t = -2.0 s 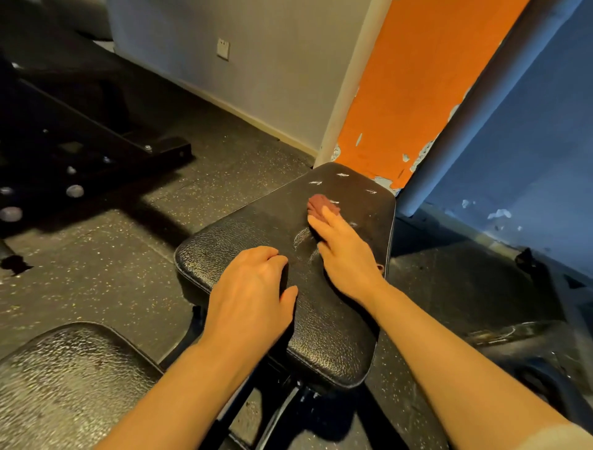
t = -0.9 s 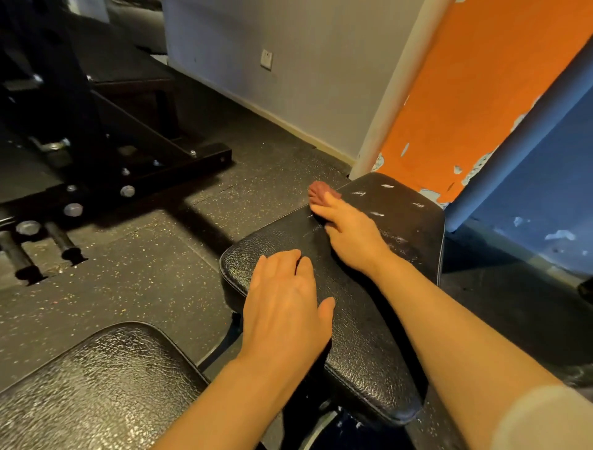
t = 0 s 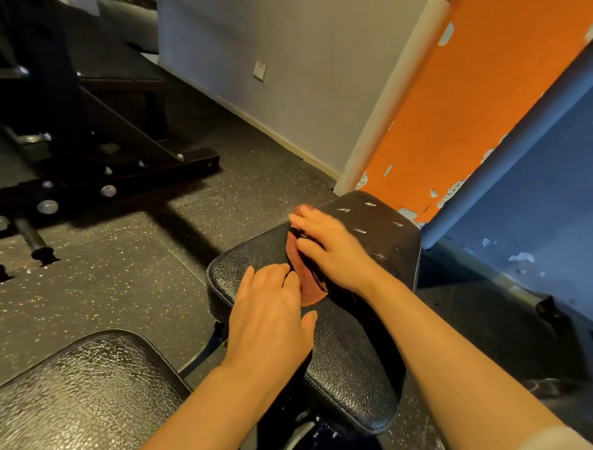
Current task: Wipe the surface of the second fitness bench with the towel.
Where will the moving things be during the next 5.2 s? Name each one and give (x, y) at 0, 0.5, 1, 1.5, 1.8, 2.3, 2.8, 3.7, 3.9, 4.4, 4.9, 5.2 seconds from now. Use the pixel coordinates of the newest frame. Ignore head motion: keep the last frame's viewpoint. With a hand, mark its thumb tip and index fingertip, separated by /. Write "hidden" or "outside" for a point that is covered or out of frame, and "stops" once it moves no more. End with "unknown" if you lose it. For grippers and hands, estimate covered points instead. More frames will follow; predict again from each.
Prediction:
reddish-brown towel: (304, 260) (301, 245) (296, 239) (368, 279) (331, 262) (332, 255) (314, 248) (308, 234) (326, 241) (333, 247) (362, 239) (394, 227)
left hand: (325, 302)/(308, 263) (319, 305)/(299, 272) (316, 312)/(291, 270) (326, 341)/(329, 312) (321, 335)/(322, 311) (326, 321)/(324, 292) (296, 311)/(279, 274) (289, 288)/(260, 239) (298, 291)/(293, 255) (318, 310)/(312, 274) (368, 283)/(360, 262) (368, 274)/(355, 250)
right hand: (296, 241)/(287, 227) (290, 262)/(288, 229) (294, 229)/(292, 207) (365, 263)/(363, 249) (321, 271)/(326, 235) (332, 261)/(328, 234) (303, 252)/(309, 223) (297, 244)/(302, 218) (300, 254)/(310, 221) (319, 275)/(316, 247) (371, 265)/(360, 240) (378, 243)/(373, 228)

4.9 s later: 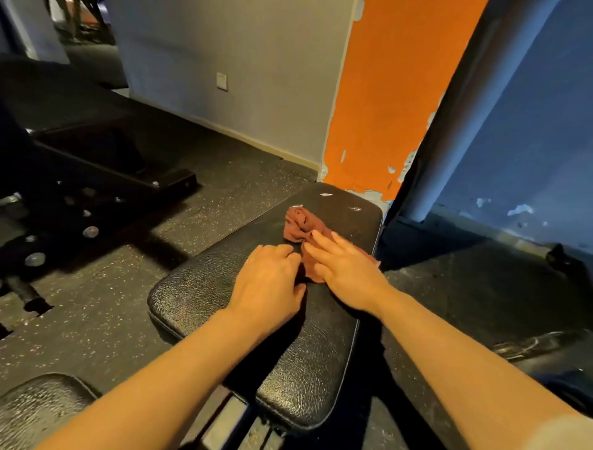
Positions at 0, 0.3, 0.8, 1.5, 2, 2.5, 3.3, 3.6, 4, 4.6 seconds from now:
reddish-brown towel: (308, 234) (342, 215) (289, 207) (271, 203) (265, 206) (277, 202) (295, 211) (296, 219) (300, 209) (303, 197)
left hand: (310, 278)/(305, 257) (313, 268)/(303, 246) (300, 269)/(278, 255) (283, 259)/(265, 235) (281, 258)/(263, 243) (280, 256)/(262, 234) (283, 255)/(268, 229) (288, 254)/(280, 235) (288, 255)/(273, 231) (299, 254)/(295, 238)
right hand: (319, 258)/(308, 235) (327, 234)/(325, 219) (281, 229)/(276, 209) (271, 226)/(267, 214) (264, 221)/(255, 216) (277, 227)/(275, 209) (286, 224)/(281, 211) (286, 226)/(290, 193) (301, 209)/(298, 190) (308, 211)/(299, 198)

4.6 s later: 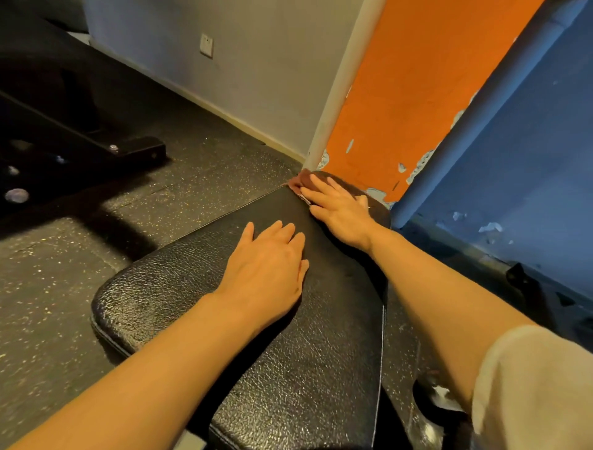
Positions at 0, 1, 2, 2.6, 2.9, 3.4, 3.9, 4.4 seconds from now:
reddish-brown towel: (308, 185) (360, 194) (374, 199) (360, 192) (358, 184) (327, 170) (319, 196) (298, 241)
left hand: (309, 253)/(302, 233) (317, 260)/(319, 227) (352, 251)/(354, 225) (351, 249)/(346, 222) (325, 228)/(316, 213) (318, 231)/(308, 209) (313, 231)/(305, 227) (269, 275)/(274, 253)
right hand: (313, 202)/(302, 185) (347, 205)/(344, 192) (371, 208)/(363, 198) (345, 198)/(338, 188) (348, 189)/(343, 181) (319, 179)/(313, 170) (334, 222)/(308, 201) (311, 259)/(285, 236)

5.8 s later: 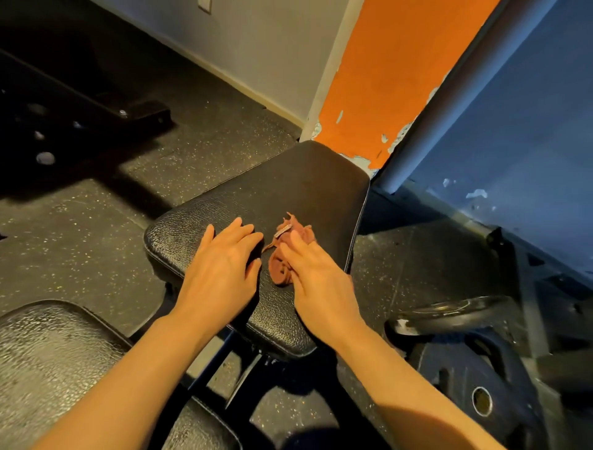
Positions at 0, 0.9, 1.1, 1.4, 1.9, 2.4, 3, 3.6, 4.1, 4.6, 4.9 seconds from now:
reddish-brown towel: (285, 249) (224, 224) (248, 249) (272, 184) (188, 208) (203, 196) (275, 336) (175, 263) (228, 335) (334, 328) (282, 401)
left hand: (254, 259)/(260, 232) (224, 236)/(212, 219) (238, 241)/(248, 217) (221, 241)/(220, 214) (148, 228)/(130, 188) (135, 220)/(127, 192) (178, 352)/(192, 320) (101, 359)/(112, 313) (176, 419)/(186, 383) outside/(222, 434) outside/(193, 444)
right hand: (297, 272)/(279, 239) (226, 238)/(245, 207) (240, 234)/(245, 203) (271, 195)/(276, 162) (203, 227)/(184, 205) (188, 208)/(186, 193) (293, 392)/(275, 384) (194, 298)/(179, 277) (249, 371)/(228, 351) (336, 348)/(330, 326) (294, 416)/(274, 407)

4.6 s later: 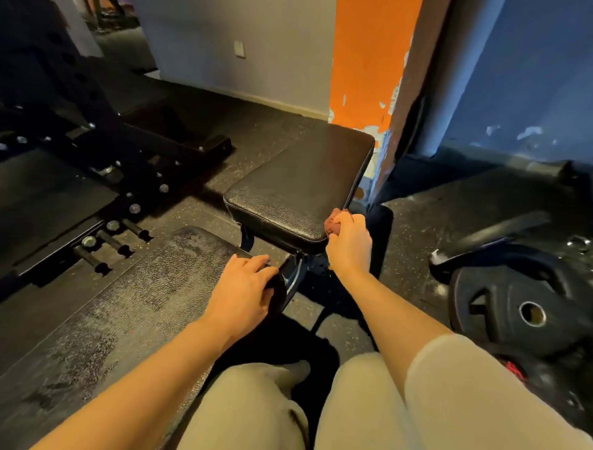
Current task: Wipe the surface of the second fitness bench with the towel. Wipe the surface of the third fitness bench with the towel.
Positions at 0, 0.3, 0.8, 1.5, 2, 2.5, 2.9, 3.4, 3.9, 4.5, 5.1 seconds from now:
reddish-brown towel: (334, 224) (303, 258) (281, 287) (277, 258) (267, 255) (243, 227) (220, 230) (203, 222) (30, 260) hidden hidden
left hand: (266, 294)/(272, 272) (250, 297)/(257, 270) (217, 336)/(225, 303) (247, 283)/(249, 261) (245, 283)/(245, 265) (220, 269)/(226, 253) (186, 283)/(184, 250) (183, 280)/(182, 246) (26, 287)/outside unknown
right hand: (336, 235)/(331, 223) (311, 267)/(298, 261) (279, 279)/(266, 263) (280, 267)/(264, 252) (274, 263)/(256, 252) (249, 236)/(237, 222) (223, 232)/(210, 227) (212, 225)/(196, 218) (29, 276)/(20, 234) unknown

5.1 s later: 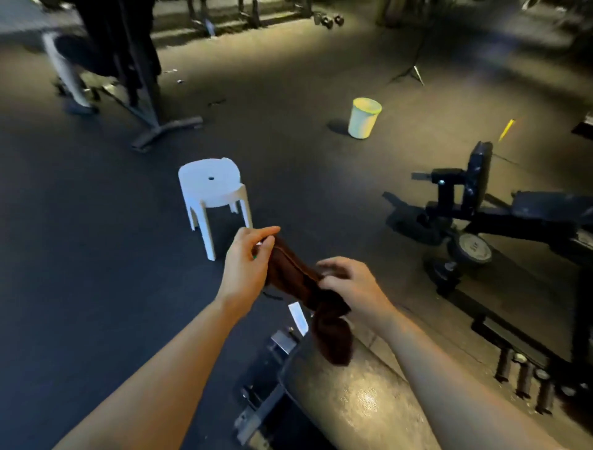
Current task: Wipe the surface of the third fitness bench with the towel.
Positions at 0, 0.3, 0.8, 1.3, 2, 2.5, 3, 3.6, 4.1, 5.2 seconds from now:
reddish-brown towel: (310, 289) (232, 237) (153, 224) (90, 184) (250, 152) (323, 141) (390, 171) (490, 194) (436, 227) (346, 297)
left hand: (271, 238)/(281, 227) (183, 235)/(187, 210) (127, 208)/(52, 197) (82, 183)/(77, 156) (245, 138)/(256, 123) (328, 130)/(340, 121) (406, 160)/(424, 158) (515, 187)/(511, 195) (440, 232)/(443, 234) (357, 319)/(348, 328)
right hand: (318, 284)/(314, 273) (260, 223)/(254, 228) (159, 185)/(163, 200) (108, 191)/(106, 191) (263, 136)/(289, 155) (337, 143)/(329, 144) (405, 180)/(409, 170) (508, 205)/(500, 199) (425, 220)/(440, 227) (347, 296)/(344, 302)

